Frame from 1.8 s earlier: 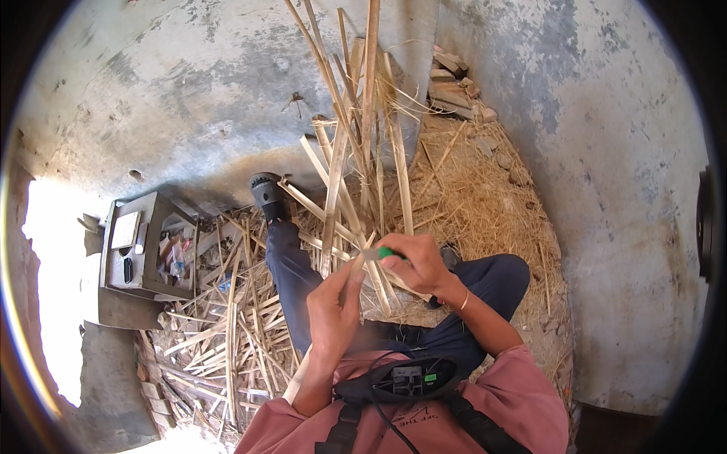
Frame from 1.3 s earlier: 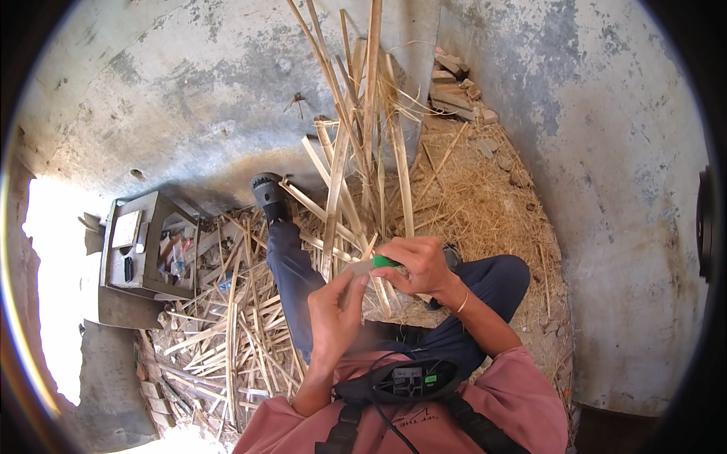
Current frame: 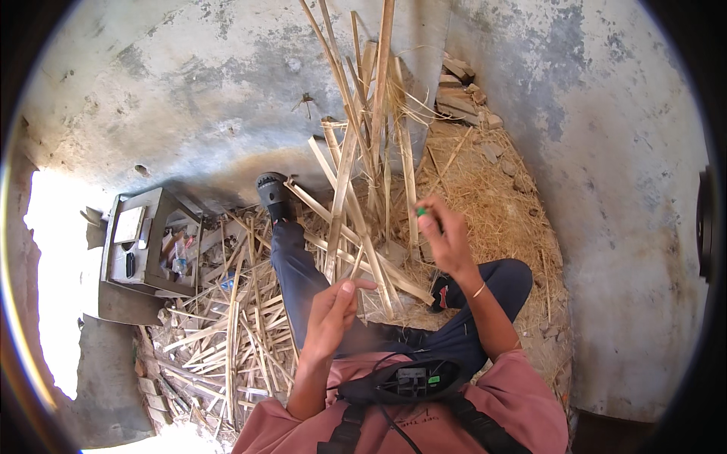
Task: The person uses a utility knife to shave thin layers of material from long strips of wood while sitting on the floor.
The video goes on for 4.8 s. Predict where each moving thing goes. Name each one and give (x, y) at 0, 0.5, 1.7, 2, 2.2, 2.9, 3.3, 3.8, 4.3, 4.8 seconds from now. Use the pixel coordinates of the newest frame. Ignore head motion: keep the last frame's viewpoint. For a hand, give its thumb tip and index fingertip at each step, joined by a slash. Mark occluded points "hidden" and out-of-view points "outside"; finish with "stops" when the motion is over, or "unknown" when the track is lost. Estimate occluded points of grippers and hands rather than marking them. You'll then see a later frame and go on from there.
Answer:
green utility knife: (423, 211) (383, 264) (411, 240) (414, 238) (419, 232) (384, 270) (386, 263) (470, 192) (386, 265) (386, 261)
pointed flat wood strip: (346, 291) (349, 296) (358, 323) (361, 322) (366, 302) (351, 298) stops
left hand: (350, 282)/(372, 285) (361, 278)/(360, 289) (363, 286)/(380, 284) (371, 285)/(386, 288) (370, 285)/(384, 293) (360, 279)/(368, 288) (359, 278)/(365, 285) (349, 292)/(356, 300) (363, 279)/(365, 284) (363, 278)/(364, 279)
right hand: (417, 218)/(416, 218) (371, 277)/(383, 260) (386, 252)/(375, 243) (388, 250)/(382, 252) (397, 241)/(387, 245) (373, 282)/(383, 265) (376, 274)/(387, 259) (449, 192)/(451, 196) (375, 275)/(386, 260) (375, 272)/(388, 256)

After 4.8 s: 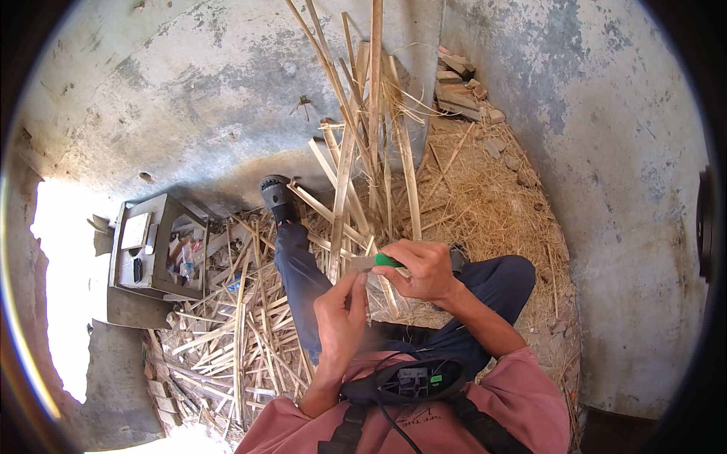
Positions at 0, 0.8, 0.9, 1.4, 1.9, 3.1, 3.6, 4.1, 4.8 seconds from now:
green utility knife: (385, 260) (416, 237) (411, 242) (400, 250) (391, 261) (411, 243) (390, 265) (389, 268) (435, 221)
pointed flat wood strip: (349, 299) (359, 295) (357, 303) (353, 301) (352, 301) (370, 292) (354, 301) (353, 301) (368, 295)
left hand: (362, 277)/(364, 278) (364, 288)/(379, 290) (366, 287)/(381, 291) (369, 281)/(375, 278) (365, 281)/(370, 281) (367, 282)/(391, 298) (365, 280)/(378, 286) (369, 283)/(365, 286) (368, 294)/(388, 301)
right hand: (373, 271)/(387, 255) (394, 243)/(386, 237) (385, 256)/(378, 249) (388, 263)/(388, 252) (380, 273)/(389, 256) (387, 255)/(380, 254) (380, 276)/(382, 258) (378, 282)/(385, 260) (422, 228)/(422, 222)

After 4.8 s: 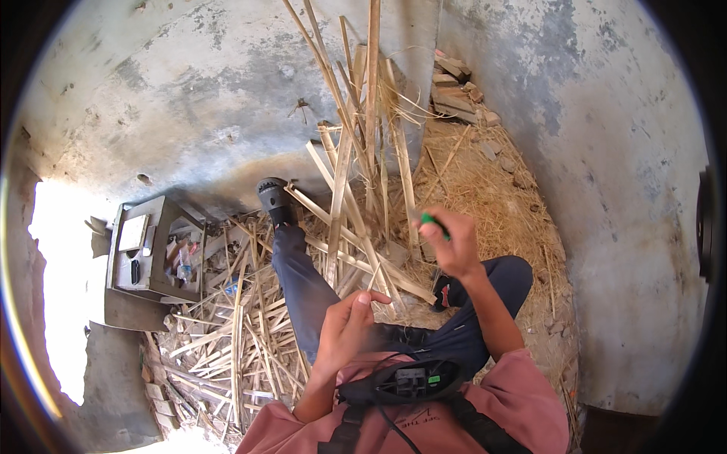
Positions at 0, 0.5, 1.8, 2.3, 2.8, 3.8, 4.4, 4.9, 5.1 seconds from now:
green utility knife: (431, 221) (386, 265) (382, 273) (382, 268) (384, 262) (407, 244) (386, 271) stops
pointed flat wood strip: (365, 295) (353, 299) (350, 304) (348, 304) (347, 304) (365, 298) (353, 304) stops
left hand: (365, 294)/(385, 301) (361, 287)/(375, 287) (363, 286)/(363, 295) (362, 284)/(361, 291) (361, 283)/(368, 282) (373, 289)/(386, 296) (365, 288)/(370, 288) (365, 292)/(373, 297) (361, 291)/(372, 301)
right hand: (418, 228)/(418, 222) (376, 277)/(384, 262) (371, 286)/(380, 268) (373, 279)/(381, 264) (379, 266)/(387, 251) (383, 258)/(378, 261) (374, 284)/(379, 265) (375, 282)/(385, 261) (375, 279)/(385, 259)

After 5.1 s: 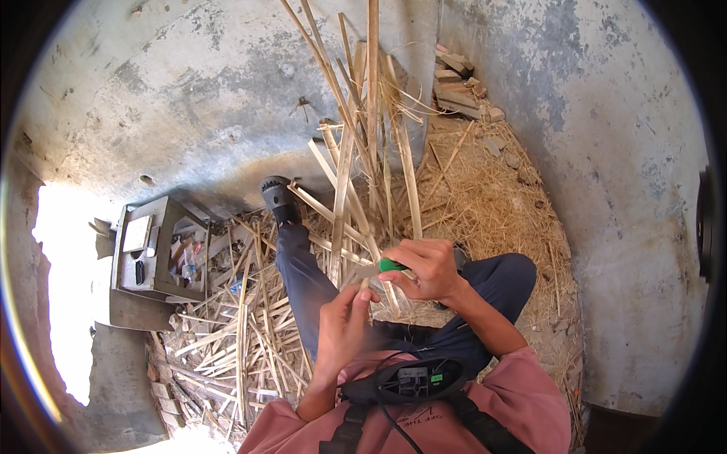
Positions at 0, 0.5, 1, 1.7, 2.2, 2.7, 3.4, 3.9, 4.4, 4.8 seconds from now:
green utility knife: (390, 266) (479, 169) (393, 281) (395, 279) (398, 272) (451, 231) (401, 269) (404, 282) (402, 277) (405, 273)
pointed flat wood strip: (353, 304) (348, 311) (334, 336) (320, 338) (322, 345) (320, 343) (319, 345) (318, 342) (319, 347) (322, 348)
left hand: (364, 290)/(375, 300) (360, 315)/(368, 321) (364, 299)/(365, 295) (368, 297)/(360, 280) (369, 297)/(359, 283) (364, 298)/(355, 279) (368, 296)/(362, 280) (368, 297)/(365, 281) stops
right hand: (378, 279)/(388, 258) (470, 176)/(460, 181) (380, 294)/(388, 273) (381, 291)/(391, 271) (383, 283)/(397, 266) (427, 238)/(436, 228) (391, 274)/(403, 257) (387, 292)/(400, 273) (386, 289)/(401, 270) (391, 283)/(407, 267)

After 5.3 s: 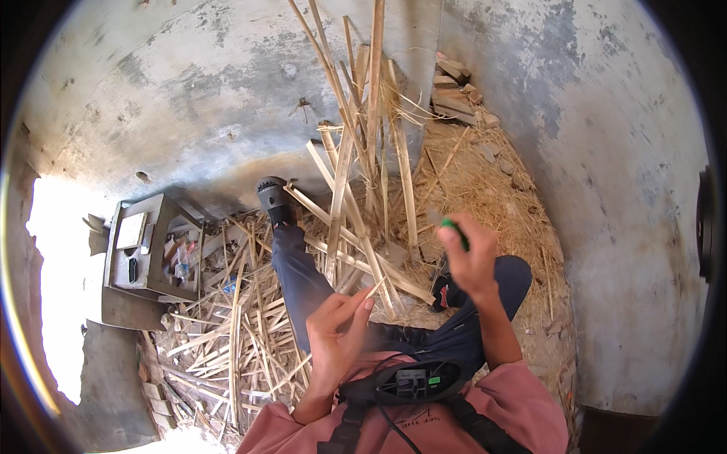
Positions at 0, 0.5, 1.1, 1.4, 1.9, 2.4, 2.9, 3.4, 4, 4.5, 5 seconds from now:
green utility knife: (452, 227) (400, 282) (422, 268) (401, 281) (455, 216) (427, 263) (425, 270) (397, 284) (434, 251) (397, 281) (467, 213)
pointed flat wood strip: (323, 344) (327, 345) (321, 346) (319, 349) (320, 353) (335, 343) (335, 342) (347, 322) (349, 318) stops
left hand: (368, 302)/(369, 288) (375, 302)/(366, 286) (368, 301)/(359, 285) (373, 303)/(363, 288) (371, 307)/(362, 291) (376, 298)/(372, 282) (375, 297)/(370, 281) (376, 302)/(378, 300) (370, 302)/(379, 294) (368, 299)/(380, 304) (367, 308)/(381, 302)
right hand: (441, 228)/(446, 223) (385, 292)/(397, 276) (408, 270)/(417, 260) (386, 291)/(398, 276) (438, 222)/(440, 224) (398, 277)/(388, 255) (396, 281)/(388, 251) (383, 297)/(394, 277) (417, 255)/(428, 245) (383, 292)/(397, 276) (450, 215)/(450, 215)

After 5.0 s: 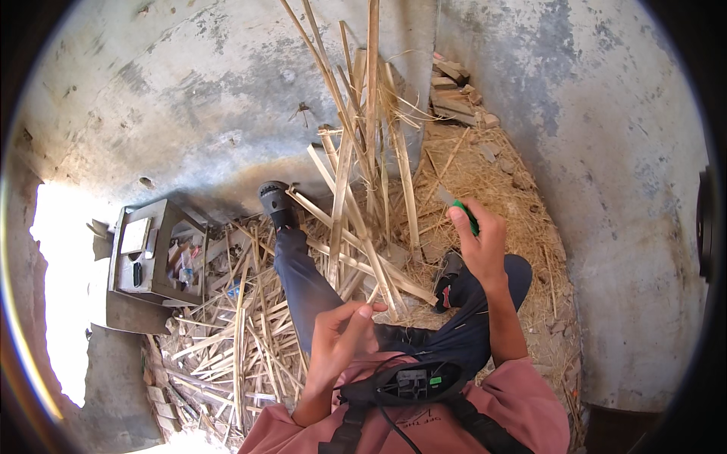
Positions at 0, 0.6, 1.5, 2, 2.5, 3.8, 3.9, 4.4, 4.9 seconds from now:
green utility knife: (463, 212) (401, 274) (399, 283) (437, 251) (413, 270) (426, 236) (422, 243) (430, 237) (473, 212)
pointed flat wood strip: (352, 319) (356, 308) (355, 315) (365, 305) (369, 307) (362, 323) (364, 321) (371, 318) (380, 308)
left hand: (365, 308)/(380, 302) (370, 293)/(377, 283) (372, 297)/(379, 295) (369, 299)/(384, 298) (370, 304)/(385, 310) (379, 276)/(368, 242) (385, 279)/(371, 245) (392, 282)/(378, 255) (357, 330)/(359, 291)
right hand: (445, 214)/(446, 214) (389, 289)/(398, 266) (388, 297)/(397, 277) (421, 262)/(429, 247) (399, 283)/(409, 264) (408, 244)/(396, 244) (400, 252)/(391, 250) (403, 249)/(398, 246) (441, 221)/(440, 221)

